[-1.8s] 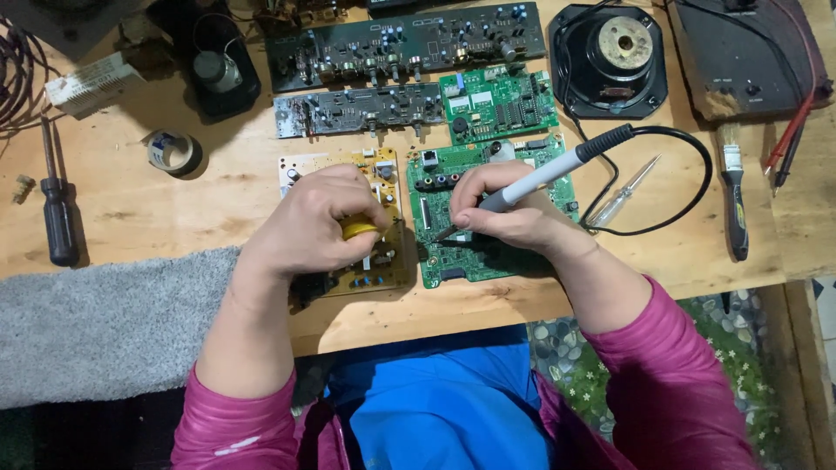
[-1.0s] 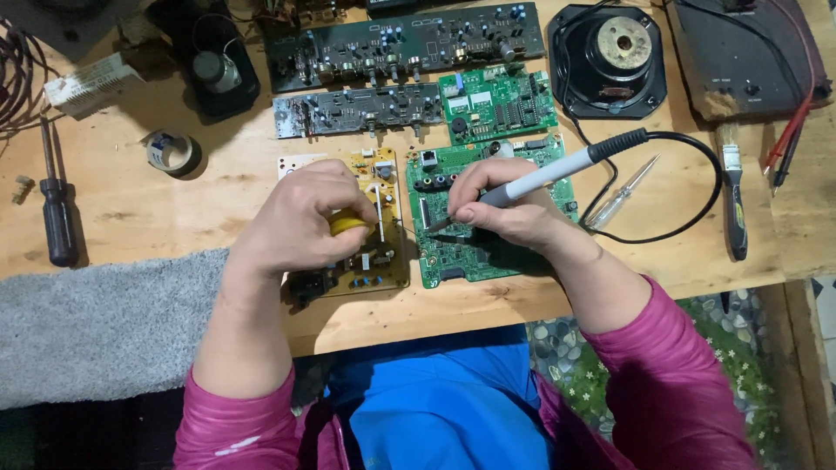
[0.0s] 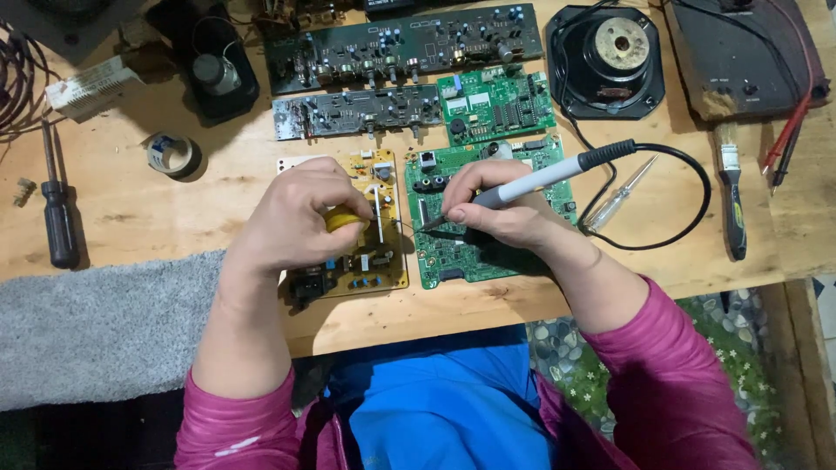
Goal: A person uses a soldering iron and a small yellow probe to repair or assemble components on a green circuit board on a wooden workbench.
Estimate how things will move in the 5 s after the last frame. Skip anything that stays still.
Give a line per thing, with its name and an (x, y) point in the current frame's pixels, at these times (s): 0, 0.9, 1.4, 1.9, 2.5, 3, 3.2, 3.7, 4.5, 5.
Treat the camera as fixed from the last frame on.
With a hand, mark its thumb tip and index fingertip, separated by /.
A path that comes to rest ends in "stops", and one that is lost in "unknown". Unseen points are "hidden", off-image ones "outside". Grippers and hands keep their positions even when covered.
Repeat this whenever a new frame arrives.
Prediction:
grey and white soldering iron: (528, 185) (523, 178) (513, 186) stops
small yellow solder wire spool: (344, 223) (361, 234) (362, 239) (362, 239) (360, 238) (361, 238) (362, 240) stops
left hand: (355, 222)/(365, 219) (372, 234)/(380, 235) (372, 245)/(380, 246) (373, 245)/(381, 244) (372, 243)/(379, 243) (373, 246)/(382, 243) (374, 247)/(382, 244) (376, 248)/(384, 247) stops
right hand: (442, 211)/(453, 215) (448, 217)/(455, 224) (445, 232)/(450, 232) (437, 243)/(438, 240) (440, 240)/(441, 239) stops

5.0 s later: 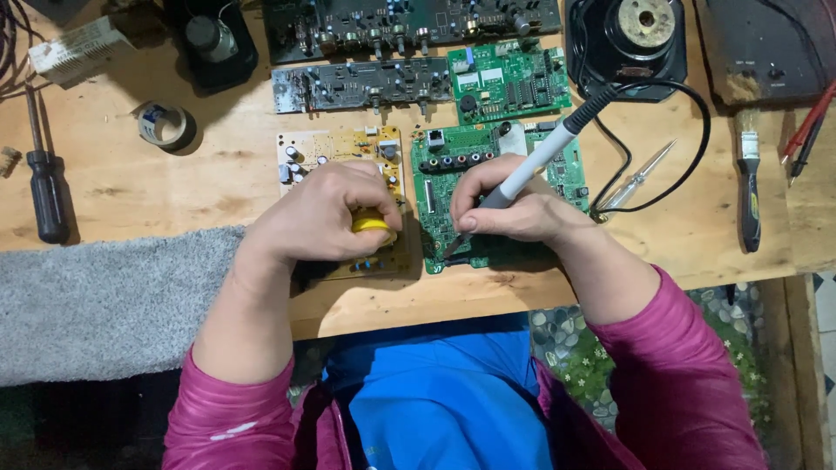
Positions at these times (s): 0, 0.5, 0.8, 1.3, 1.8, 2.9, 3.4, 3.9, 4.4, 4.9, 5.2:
grey and white soldering iron: (525, 171) (546, 151) (535, 158) (534, 158) (539, 154) (545, 146) (550, 147) (560, 131) (551, 123) stops
small yellow solder wire spool: (372, 225) (372, 219) (378, 219) (380, 220) (381, 220) (387, 217) (387, 216) (402, 207) (411, 184) stops
left hand: (385, 231)/(395, 230) (386, 223)/(394, 224) (391, 221)/(399, 222) (396, 223)/(404, 224) (394, 221)/(402, 222) (404, 218)/(410, 216) (401, 216)/(409, 215) (414, 206)/(421, 200) (422, 172)/(430, 173) (421, 174)/(430, 179) (423, 175)/(431, 182)
right hand: (450, 223)/(455, 225) (467, 195)/(468, 204) (459, 207)/(467, 215) (455, 207)/(463, 214) (459, 201)/(465, 208) (465, 195)/(469, 200) (467, 190)/(474, 195) (482, 171)/(487, 179) stops

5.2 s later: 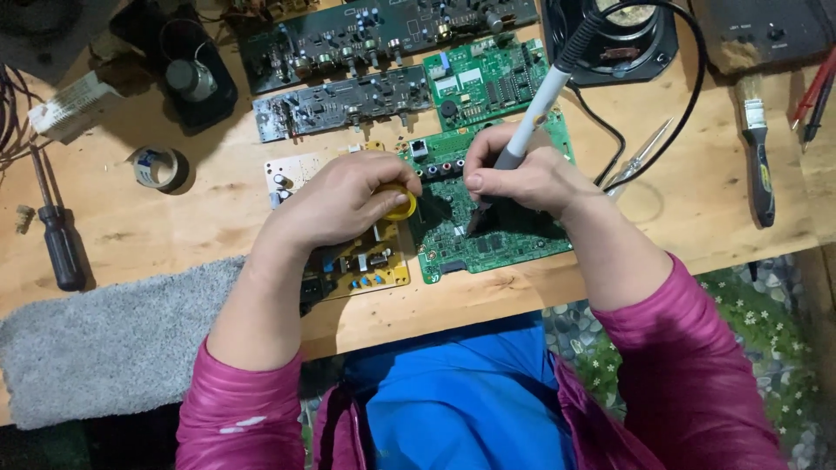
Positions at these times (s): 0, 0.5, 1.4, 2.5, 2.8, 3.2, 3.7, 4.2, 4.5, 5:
grey and white soldering iron: (528, 127) (530, 126) (537, 124) (526, 128) (526, 128) (531, 128) (523, 134) (524, 135) (521, 137) (518, 141)
small yellow solder wire spool: (398, 204) (398, 202) (401, 204) (403, 207) (405, 208) (406, 212) stops
left hand: (405, 190)/(415, 195) (405, 190)/(413, 193) (407, 190)/(417, 193) (412, 195)/(420, 198) (415, 198)/(423, 200) (415, 201)/(425, 205) (419, 206)/(427, 208) stops
right hand: (458, 183)/(465, 185) (459, 179)/(467, 183) (463, 177)/(472, 183) (462, 185)/(471, 188) (462, 186)/(471, 190) (466, 188)/(475, 191) (463, 193)/(470, 196) (463, 193)/(468, 194) (460, 196)/(467, 196) (460, 202)/(467, 202)

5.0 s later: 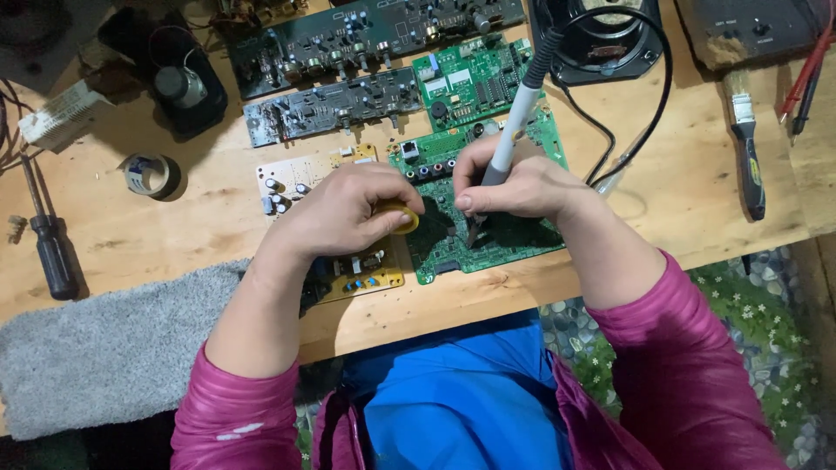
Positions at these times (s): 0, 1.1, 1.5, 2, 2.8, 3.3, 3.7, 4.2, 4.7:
grey and white soldering iron: (507, 140) (505, 142) (505, 143) (503, 147) (568, 114) (669, 248) (633, 286) stops
small yellow solder wire spool: (400, 219) (401, 222) (401, 223) (403, 225) (402, 221) (390, 236) (413, 311) (410, 311) (415, 303)
left hand: (411, 210)/(419, 212) (413, 213)/(419, 216) (414, 216)/(422, 216) (417, 219)/(423, 219) (412, 214)/(420, 214) (406, 227)/(418, 231) (432, 300)/(441, 305) (428, 298)/(431, 304) (433, 292)/(436, 292)
right hand: (451, 202)/(459, 202) (449, 206)/(458, 206) (449, 207)/(458, 205) (449, 217)/(456, 210) (487, 162)/(491, 163) (587, 224)/(597, 224) (548, 250)/(564, 260) (552, 245)/(563, 258) (556, 242)/(563, 256)

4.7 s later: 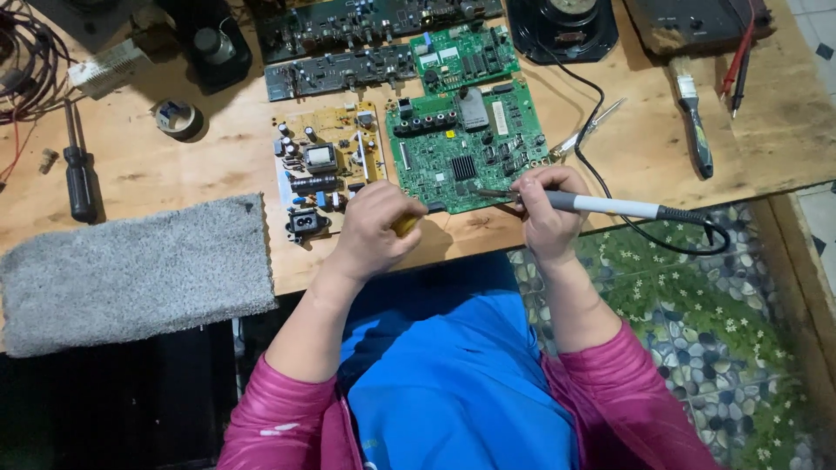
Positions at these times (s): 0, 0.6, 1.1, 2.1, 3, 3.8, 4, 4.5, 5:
grey and white soldering iron: (590, 204) (585, 204) (581, 199) (569, 163) (572, 191) (568, 189) (569, 188) (574, 190) (608, 194)
small yellow solder wire spool: (405, 225) (406, 225) (431, 190) (425, 200) (387, 215) (391, 216) (391, 216) (390, 219) (412, 209)
left hand: (421, 217)/(423, 212) (423, 217)/(427, 216) (427, 181)/(420, 166) (430, 197)/(423, 187) (407, 203)/(408, 206) (410, 207)/(413, 208) (412, 207)/(413, 209) (413, 208)/(415, 210) (434, 199)/(436, 203)
right hand: (529, 171)/(535, 186) (520, 172)/(530, 186) (512, 172)/(508, 165) (501, 156)/(497, 164) (511, 180)/(506, 179) (501, 176)/(500, 178) (500, 175)/(499, 178) (507, 177)/(504, 179) (553, 174)/(546, 182)

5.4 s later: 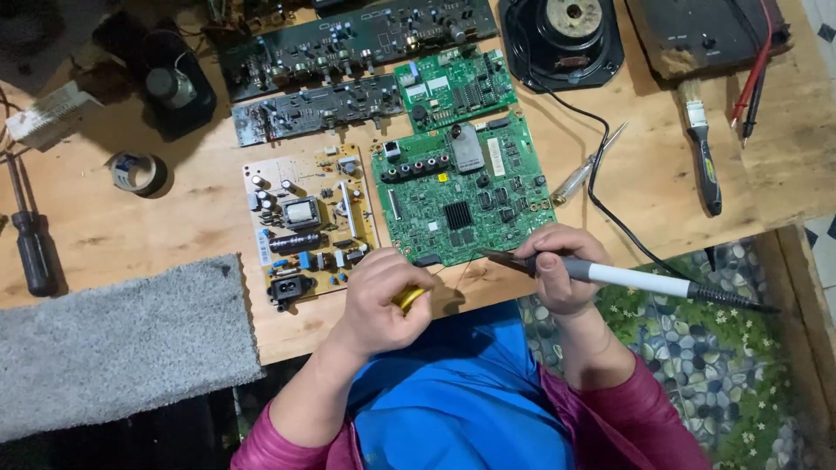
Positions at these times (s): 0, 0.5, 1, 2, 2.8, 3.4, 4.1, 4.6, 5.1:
small yellow solder wire spool: (411, 298) (410, 298) (408, 297) (417, 294) (422, 289) (422, 287) (423, 283) stops
left hand: (431, 287)/(434, 291) (432, 289)/(432, 291) (428, 289)/(432, 287) (436, 283)/(440, 283) (441, 279)/(443, 277) (441, 279)/(445, 275) (440, 273)/(442, 269) (444, 268)/(446, 265) (444, 269)/(446, 264)
right hand: (545, 250)/(538, 251) (544, 250)/(537, 249) (537, 251)/(533, 248) (567, 237)/(559, 243) (552, 235)/(550, 241) (548, 233)/(549, 240) (541, 233)/(545, 238) stops

